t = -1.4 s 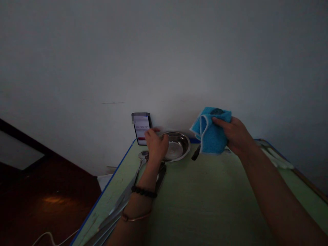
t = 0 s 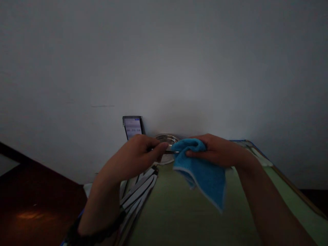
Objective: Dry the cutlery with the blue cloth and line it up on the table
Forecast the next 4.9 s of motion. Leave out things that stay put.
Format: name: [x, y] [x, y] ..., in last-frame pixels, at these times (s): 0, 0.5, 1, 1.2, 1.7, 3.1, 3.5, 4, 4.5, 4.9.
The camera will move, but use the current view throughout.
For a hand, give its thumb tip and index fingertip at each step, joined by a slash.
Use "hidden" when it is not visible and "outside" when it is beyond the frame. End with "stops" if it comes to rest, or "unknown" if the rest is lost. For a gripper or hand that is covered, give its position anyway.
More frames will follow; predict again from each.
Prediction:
blue cloth with white trim: [201, 169] [210, 127] [206, 161] [204, 174] [206, 165] [207, 170] [207, 169] [205, 165] [208, 168] [207, 174]
long-handled steel spoon: [173, 152] [195, 139] [198, 170] [191, 181] [192, 170] [191, 169] [191, 169] [192, 169] [194, 171] [193, 173]
left hand: [167, 147]/[160, 163] [199, 144]/[198, 152] [197, 172]/[201, 181] [194, 182]/[199, 187] [188, 173]/[189, 170] [183, 167]/[182, 169] [184, 166]/[185, 178] [188, 173]/[187, 184] [190, 174]/[191, 187] [190, 174]/[189, 187]
right hand: [188, 155]/[180, 155] [212, 113]/[205, 117] [209, 148]/[203, 151] [207, 160]/[204, 158] [210, 151]/[204, 153] [208, 164]/[204, 159] [208, 159]/[205, 157] [207, 155]/[205, 155] [208, 158]/[206, 157] [205, 161]/[205, 159]

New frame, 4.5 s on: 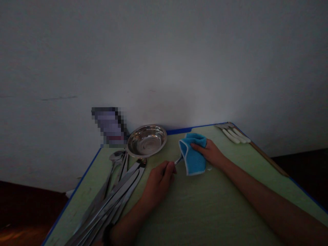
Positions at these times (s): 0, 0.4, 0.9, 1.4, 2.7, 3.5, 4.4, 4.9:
blue cloth with white trim: [193, 154] [193, 160] [195, 148] [200, 144] [227, 182] [218, 176] [222, 179] [218, 181]
long-handled steel spoon: [179, 159] [178, 162] [181, 161] [191, 163] [192, 166] [187, 159] [195, 165] [193, 165]
left hand: [174, 163]/[176, 175] [175, 162]/[175, 175] [176, 165]/[177, 179] [186, 177]/[191, 187] [167, 160]/[171, 167] [162, 158]/[168, 160] [182, 173]/[183, 163] [180, 169]/[180, 162]
right hand: [192, 145]/[190, 143] [189, 148]/[190, 146] [199, 135]/[199, 148] [198, 134]/[197, 139] [210, 172]/[214, 175] [200, 163]/[206, 169] [202, 167]/[208, 168] [200, 169]/[210, 172]

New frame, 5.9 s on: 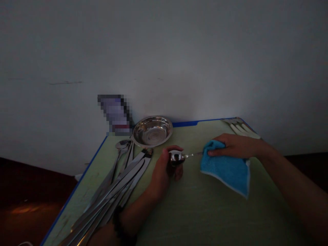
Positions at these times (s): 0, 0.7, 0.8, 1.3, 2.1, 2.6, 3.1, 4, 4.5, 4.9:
blue cloth with white trim: [227, 167] [215, 156] [216, 157] [219, 161] [220, 164] [220, 166] [222, 168] [223, 170] [224, 170] [226, 137]
long-handled steel spoon: [196, 154] [193, 140] [193, 140] [193, 142] [194, 145] [194, 145] [195, 145] [195, 146] [197, 145] [206, 107]
left hand: [167, 148]/[182, 150] [170, 148]/[175, 145] [170, 148]/[175, 146] [171, 150]/[176, 148] [171, 152]/[177, 148] [171, 151]/[178, 148] [171, 150]/[178, 149] [172, 150]/[178, 150] [172, 149]/[177, 151] [175, 104]/[178, 109]
right hand: [210, 155]/[216, 158] [206, 144]/[206, 144] [206, 145]/[206, 143] [207, 148]/[208, 148] [207, 152]/[206, 151] [206, 153]/[208, 152] [205, 154]/[207, 154] [205, 156]/[206, 154] [206, 154]/[208, 154] [214, 110]/[223, 125]

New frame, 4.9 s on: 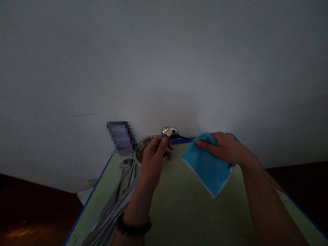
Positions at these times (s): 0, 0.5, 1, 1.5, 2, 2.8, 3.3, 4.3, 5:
blue cloth with white trim: [208, 164] [198, 146] [194, 161] [214, 172] [198, 170] [206, 171] [201, 171] [212, 167] [194, 173]
long-handled steel spoon: [192, 139] [183, 136] [180, 139] [184, 152] [179, 144] [185, 147] [184, 148] [185, 147] [186, 155]
left hand: [168, 139]/[171, 141] [170, 137]/[172, 138] [167, 138]/[168, 134] [176, 159]/[172, 133] [172, 140]/[169, 139] [175, 150]/[176, 143] [172, 147]/[171, 144] [163, 151]/[165, 140] [180, 163]/[183, 147]
right hand: [197, 143]/[207, 152] [198, 140]/[191, 136] [186, 146]/[187, 147] [191, 152]/[192, 154] [183, 152]/[186, 155] [190, 151]/[196, 157] [186, 153]/[195, 159] [198, 150]/[202, 155] [181, 160]/[187, 165]

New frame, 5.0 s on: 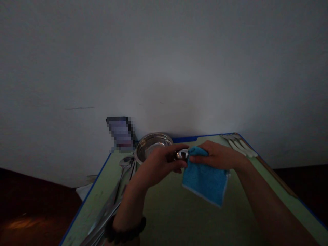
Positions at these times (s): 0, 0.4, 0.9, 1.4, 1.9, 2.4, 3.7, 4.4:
blue cloth with white trim: [204, 177] [202, 171] [200, 142] [196, 136] [200, 133] [207, 169] [205, 176] [194, 163]
long-handled steel spoon: [194, 156] [195, 150] [204, 142] [194, 155] [188, 152] [184, 161] [185, 162] [176, 156]
left hand: [188, 165]/[191, 147] [177, 150]/[179, 145] [176, 146]/[178, 145] [196, 165]/[192, 179] [182, 161]/[181, 174] [179, 161]/[175, 174] [174, 162]/[168, 174] [175, 158]/[172, 170]
right hand: [190, 162]/[196, 167] [192, 157]/[195, 160] [205, 121]/[202, 127] [207, 123]/[201, 128] [207, 121]/[202, 125] [197, 156]/[191, 151] [195, 175]/[193, 163] [186, 145]/[196, 154]

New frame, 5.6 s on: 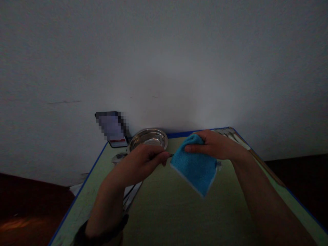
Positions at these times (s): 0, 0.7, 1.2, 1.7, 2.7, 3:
blue cloth with white trim: [195, 164] [201, 143] [194, 152] [192, 175] [189, 165] [183, 138]
long-handled steel spoon: [172, 155] [177, 138] [174, 142] [171, 160] [163, 153] [167, 144]
left hand: [169, 155]/[163, 168] [166, 146]/[168, 139] [166, 148]/[164, 154] [163, 161]/[157, 172] [155, 155]/[156, 166] [166, 142]/[165, 156]
right hand: [186, 151]/[191, 154] [195, 125]/[194, 131] [183, 134]/[190, 137] [179, 169]/[176, 160] [178, 145]/[177, 147] [190, 120]/[186, 129]

